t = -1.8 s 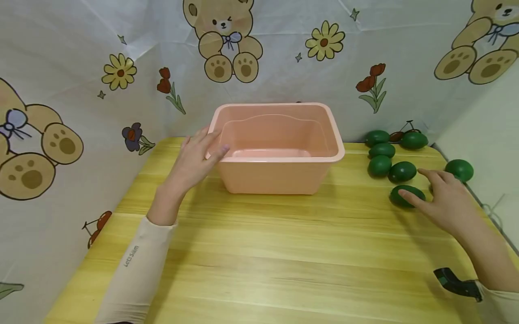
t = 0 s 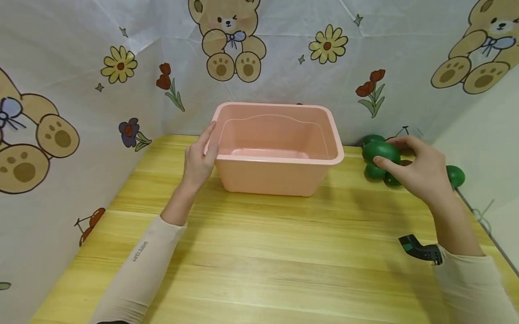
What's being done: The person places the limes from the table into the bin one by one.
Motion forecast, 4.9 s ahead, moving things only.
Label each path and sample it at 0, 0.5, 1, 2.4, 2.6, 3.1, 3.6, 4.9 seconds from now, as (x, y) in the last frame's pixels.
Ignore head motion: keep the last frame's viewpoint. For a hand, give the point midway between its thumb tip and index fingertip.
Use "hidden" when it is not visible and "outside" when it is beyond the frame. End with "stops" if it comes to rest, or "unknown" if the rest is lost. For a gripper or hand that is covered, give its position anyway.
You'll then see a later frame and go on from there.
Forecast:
green lime: (380, 153) (357, 134) (329, 141) hidden (276, 150) stops
green lime: (393, 179) (393, 179) (393, 179) (393, 179) (393, 179) (394, 169) (394, 168) (402, 147)
right hand: (387, 152) (363, 133) (331, 139) (402, 142) (406, 151) (405, 166) (402, 167) (409, 144)

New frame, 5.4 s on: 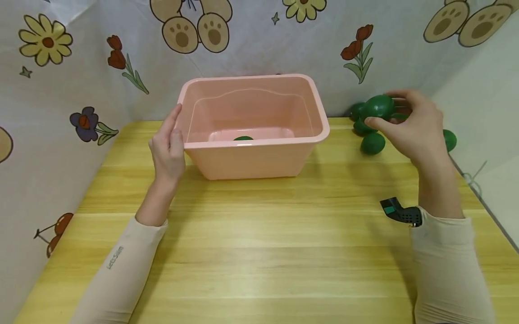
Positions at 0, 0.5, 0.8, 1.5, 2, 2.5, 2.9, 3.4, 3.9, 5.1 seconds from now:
green lime: (378, 109) (354, 110) (347, 109) (316, 117) (249, 140) stops
green lime: (372, 143) (372, 143) (372, 143) (372, 143) (372, 143) (372, 143) (372, 143) (370, 141) (372, 137) (332, 80)
right hand: (383, 104) (359, 107) (350, 106) (320, 118) (326, 113) (373, 105) (383, 121) (375, 137) (381, 133) (345, 71)

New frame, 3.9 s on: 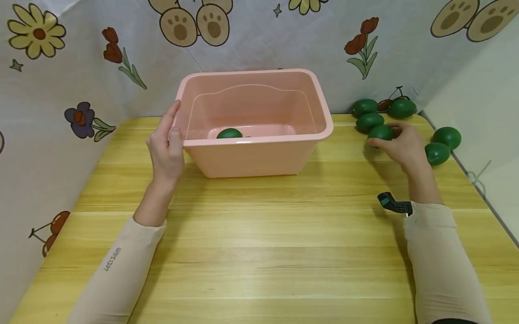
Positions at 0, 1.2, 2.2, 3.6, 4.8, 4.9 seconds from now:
green lime: (381, 136) (342, 73) (294, 83) hidden hidden hidden
right hand: (384, 131) (349, 66) (308, 70) (371, 93) (373, 115) (372, 116)

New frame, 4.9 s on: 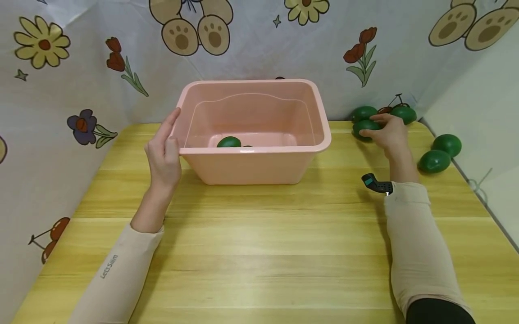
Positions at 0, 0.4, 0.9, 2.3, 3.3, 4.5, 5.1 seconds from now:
green lime: (366, 131) (356, 133) (353, 118) (299, 81) (267, 141) stops
green lime: (363, 113) (363, 113) (363, 113) (363, 113) (363, 113) (374, 148) (372, 117)
right hand: (372, 123) (363, 130) (362, 112) (310, 76) (363, 90) (382, 143) (378, 112)

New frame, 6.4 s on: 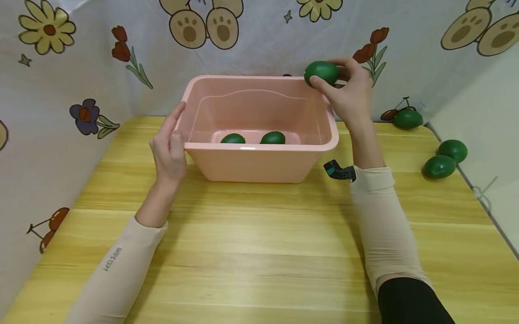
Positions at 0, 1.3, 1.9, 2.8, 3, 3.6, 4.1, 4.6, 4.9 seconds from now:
green lime: (321, 75) (289, 134) stops
green lime: (452, 151) (452, 151) (452, 151) (452, 151) (457, 149) (459, 143) (442, 125) (411, 101) (386, 89)
right hand: (324, 69) (374, 94) (459, 112) (476, 137) (467, 139) (469, 134) (451, 115) (417, 93) (393, 79)

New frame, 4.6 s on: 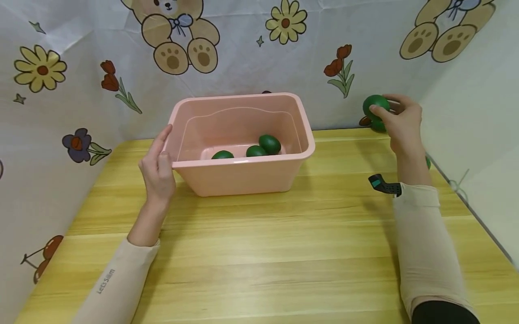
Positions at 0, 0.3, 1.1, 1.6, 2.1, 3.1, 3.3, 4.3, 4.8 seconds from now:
green lime: (376, 107) (352, 97) (296, 93) (281, 133) stops
green lime: (427, 162) (427, 162) (427, 162) (427, 162) (427, 162) (427, 162) (427, 162) (409, 162) (406, 150)
right hand: (381, 100) (357, 89) (299, 87) (299, 89) (323, 93) (431, 124) (431, 129) (416, 155) (414, 144)

